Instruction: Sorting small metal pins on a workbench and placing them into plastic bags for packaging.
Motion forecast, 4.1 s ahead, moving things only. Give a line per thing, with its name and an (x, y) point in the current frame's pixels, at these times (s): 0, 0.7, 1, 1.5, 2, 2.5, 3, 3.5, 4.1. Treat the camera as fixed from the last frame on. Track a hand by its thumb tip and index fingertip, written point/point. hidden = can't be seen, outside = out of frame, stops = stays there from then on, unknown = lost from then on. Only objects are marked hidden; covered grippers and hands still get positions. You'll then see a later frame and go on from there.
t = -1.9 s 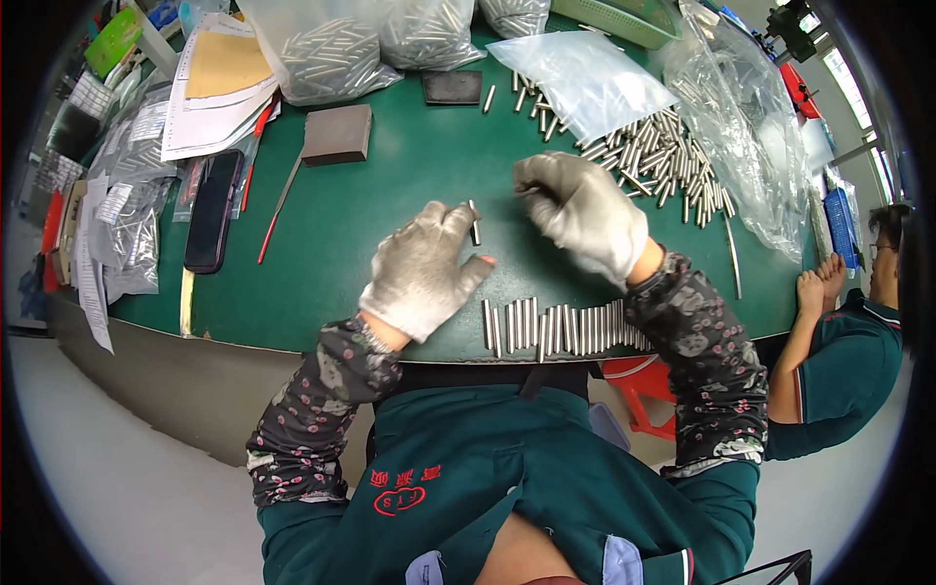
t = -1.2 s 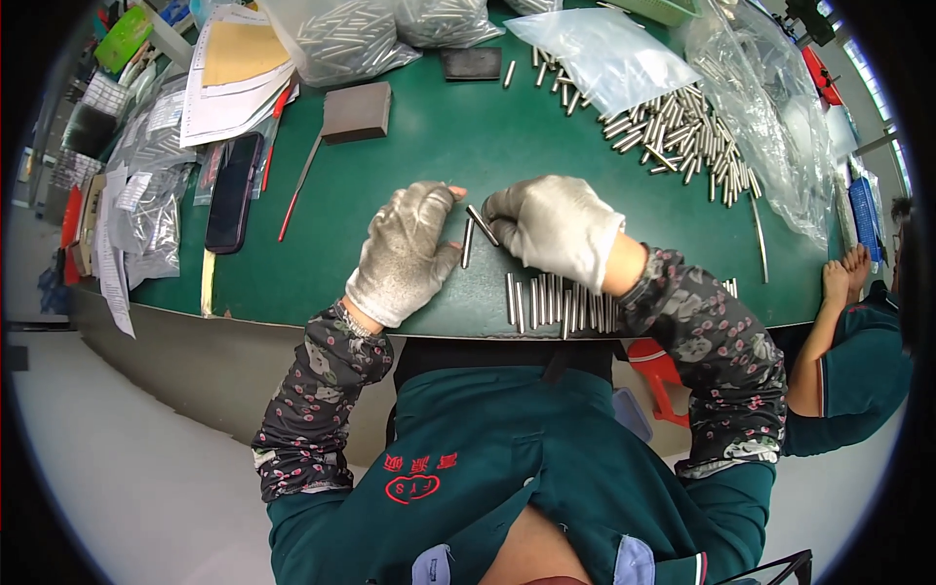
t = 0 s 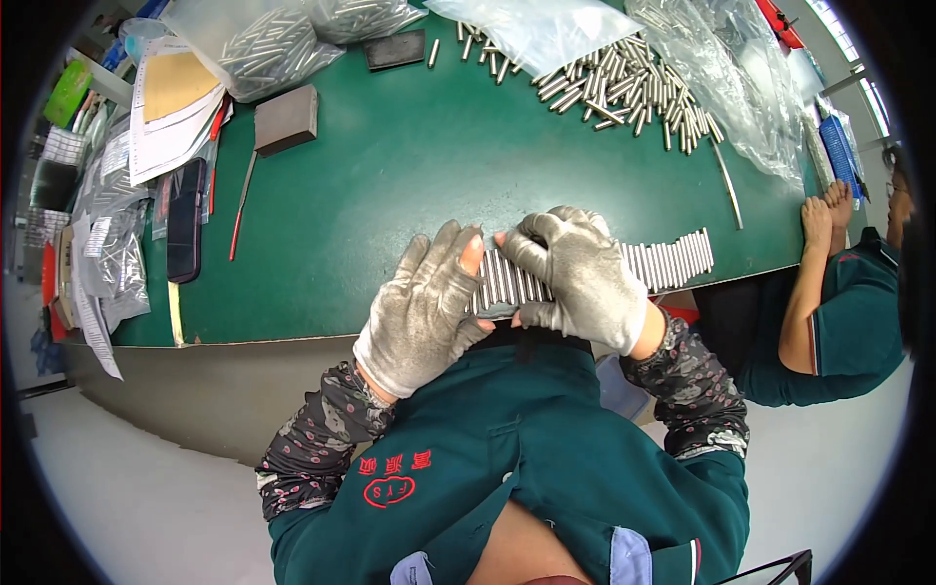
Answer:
bunch of metal pins: (506, 279) (469, 293) (494, 286) (518, 278) (525, 279) (523, 283) (465, 288) (467, 285) (456, 278)
left hand: (492, 325)/(480, 235) (466, 351)/(455, 257) (461, 350)/(446, 253) (466, 348)/(458, 254) (496, 334)/(477, 236) (518, 322)/(506, 240) (441, 348)/(408, 249) (396, 312)/(350, 266) (457, 292)/(448, 270)
right hand: (522, 313)/(507, 241) (483, 354)/(477, 259) (537, 331)/(556, 233) (562, 330)/(595, 229) (546, 331)/(562, 243) (527, 322)/(533, 246) (500, 355)/(494, 261) (537, 299)/(534, 216) (452, 284)/(454, 237)

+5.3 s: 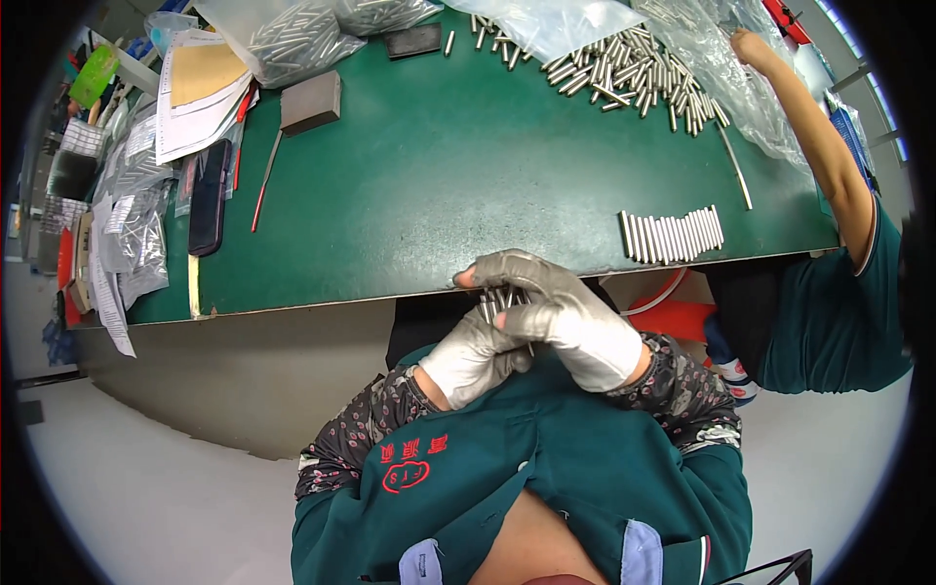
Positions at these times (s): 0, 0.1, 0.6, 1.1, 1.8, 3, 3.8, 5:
bunch of metal pins: (502, 306) (495, 306) (483, 189) (459, 162) (431, 160) (422, 157) (460, 164) (474, 189)
left hand: (518, 327)/(533, 301) (527, 339)/(534, 306) (510, 213)/(505, 185) (488, 177)/(475, 153) (450, 156)/(454, 152) (435, 153)/(439, 140) (484, 189)/(487, 163) (503, 216)/(468, 121)
right hand: (501, 332)/(468, 292) (514, 322)/(467, 282) (555, 188)/(479, 128) (489, 163)/(481, 139) (522, 192)/(517, 185) (447, 220)/(454, 197) (498, 171)/(490, 148) (500, 193)/(493, 171)

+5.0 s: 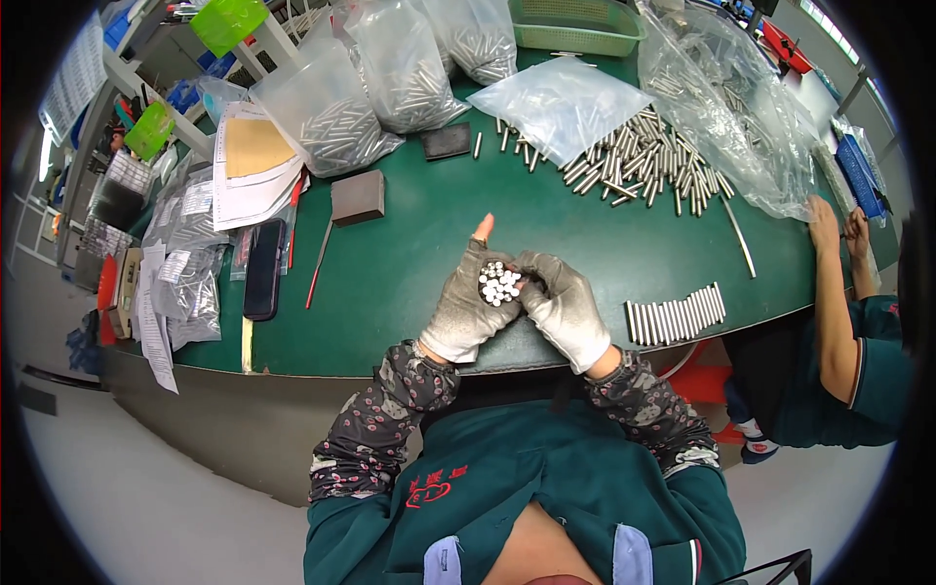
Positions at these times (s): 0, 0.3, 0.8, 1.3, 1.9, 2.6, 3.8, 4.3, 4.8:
bunch of metal pins: (499, 282) (501, 281) (494, 254) (444, 244) (448, 253) (466, 256) hidden (475, 203) (481, 237)
left hand: (524, 305)/(493, 221) (527, 290)/(510, 224) (517, 253)/(504, 237) (429, 221)/(416, 211) (435, 230)/(426, 219) (452, 228)/(442, 221) (496, 224)/(470, 194) (467, 222)/(442, 184) (394, 202)/(400, 197)
right hand: (521, 286)/(515, 265) (522, 285)/(520, 252) (533, 227)/(486, 244) (491, 271)/(472, 255) (501, 295)/(485, 287) (487, 229)/(492, 222) (462, 220)/(443, 206) (487, 173)/(473, 180) (472, 201)/(471, 216)

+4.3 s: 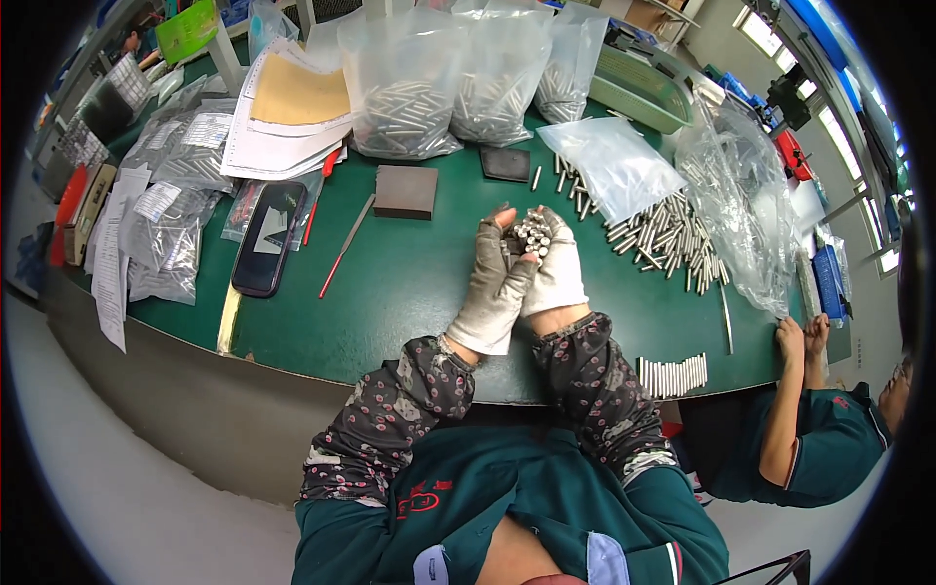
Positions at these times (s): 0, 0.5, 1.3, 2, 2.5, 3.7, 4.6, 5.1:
bunch of metal pins: (532, 235) (523, 268) (522, 281) hidden hidden hidden hidden hidden
brown sanding block: (405, 192) (405, 192) (405, 192) (411, 190) hidden hidden (471, 262) (464, 261)
left hand: (536, 255)/(506, 206) (450, 209)/(458, 205) (512, 264)/(503, 235) (432, 219)/(378, 173) (472, 283)/(431, 214) (482, 286)/(444, 227) stops
right hand: (543, 208)/(531, 211) (522, 230)/(519, 245) (527, 231)/(513, 235) (482, 261)/(484, 251) (437, 242)/(445, 229) (451, 238)/(453, 230) (445, 223)/(455, 214) (446, 231)/(458, 218)

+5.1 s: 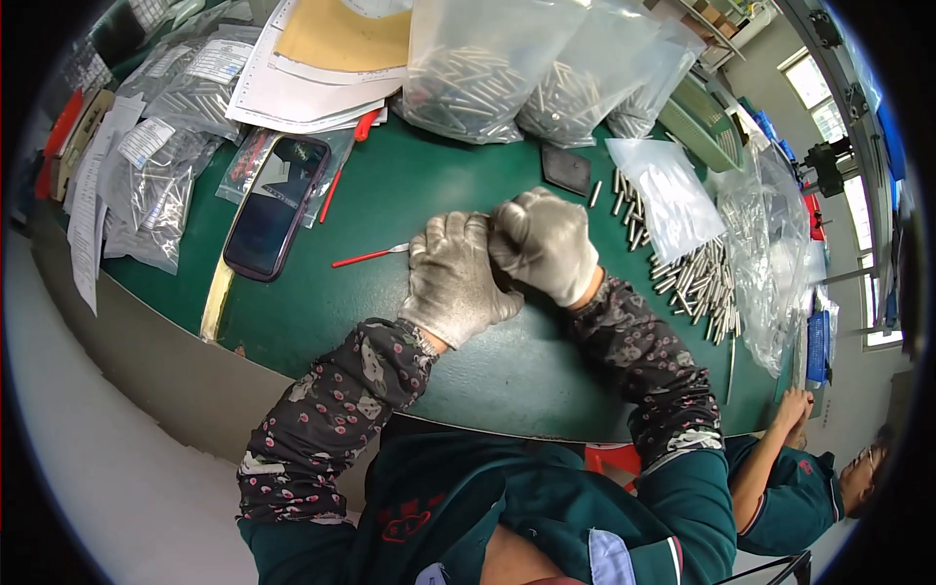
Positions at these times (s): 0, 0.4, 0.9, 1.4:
bunch of metal pins: hidden (569, 219) (544, 223) hidden
brown sanding block: (500, 272) (518, 249) (514, 249) (505, 265)
right hand: (492, 237)/(509, 226) (574, 177)/(570, 183) (544, 194)/(544, 194) (495, 228)/(509, 216)

